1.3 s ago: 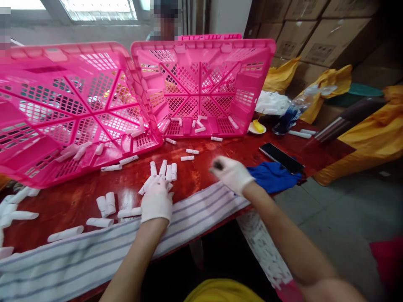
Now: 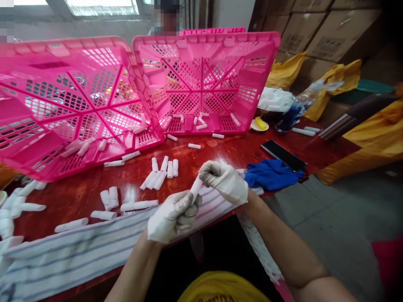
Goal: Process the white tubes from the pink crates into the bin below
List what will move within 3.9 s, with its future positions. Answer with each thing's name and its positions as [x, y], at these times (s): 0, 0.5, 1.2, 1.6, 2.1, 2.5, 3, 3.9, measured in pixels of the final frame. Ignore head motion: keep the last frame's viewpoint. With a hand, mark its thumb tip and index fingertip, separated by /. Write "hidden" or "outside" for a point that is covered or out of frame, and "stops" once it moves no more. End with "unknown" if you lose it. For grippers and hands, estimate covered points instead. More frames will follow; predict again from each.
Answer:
slim white tube: [195, 146] [195, 146] [195, 146] [186, 141] [194, 168] [205, 173] hidden hidden
white tube: [160, 180] [160, 180] [163, 178] [164, 178] [191, 176] [196, 185] [192, 180] hidden
white tube: [170, 169] [170, 169] [170, 169] [172, 170] [180, 166] stops
white tube: [147, 180] [147, 180] [147, 180] [142, 178] [140, 169] stops
left hand: [196, 194]/[200, 205] [204, 191]/[202, 191] [184, 187]/[180, 179] [164, 184]/[163, 179] [192, 188]/[193, 183] [192, 188]/[197, 191] [192, 190]/[194, 188] [157, 180]/[151, 174]

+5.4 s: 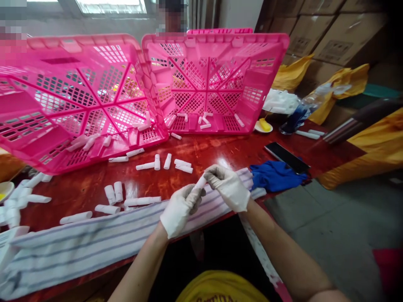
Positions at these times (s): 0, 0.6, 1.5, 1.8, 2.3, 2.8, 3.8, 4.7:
white tube: [199, 185] [214, 197] hidden hidden hidden hidden hidden hidden
white tube: [167, 161] [167, 161] [176, 157] [192, 165] [197, 177] [201, 182] hidden hidden
slim white tube: hidden hidden [201, 130] [205, 152] hidden hidden hidden hidden
white tube: [157, 162] [157, 162] [157, 162] [157, 162] [157, 162] [157, 162] [171, 171] [185, 184]
slim white tube: [176, 136] [176, 136] [176, 136] [176, 136] [176, 136] [176, 136] hidden [192, 165]
left hand: [200, 187]/[204, 197] [202, 189]/[210, 198] [179, 163]/[180, 163] [197, 173]/[199, 179] [201, 183]/[201, 186] [198, 184]/[206, 193] [173, 169]/[173, 171] [189, 187]/[190, 189]
right hand: [206, 174]/[208, 177] [222, 184]/[222, 188] [199, 130]/[197, 125] [200, 151]/[208, 147] [203, 166]/[203, 165] [204, 172]/[207, 174] unknown

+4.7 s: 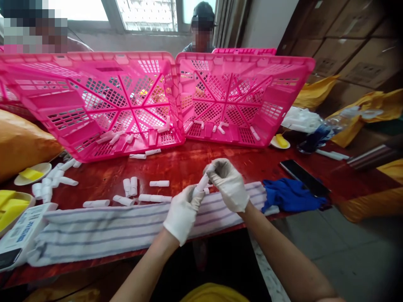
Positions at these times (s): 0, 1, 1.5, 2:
white tube: [201, 186] [219, 197] [222, 196] hidden
left hand: [204, 190]/[203, 193] [213, 195]/[220, 215] [222, 197]/[222, 211] [156, 185]/[158, 181]
right hand: [210, 169]/[215, 166] [229, 185]/[227, 186] unknown

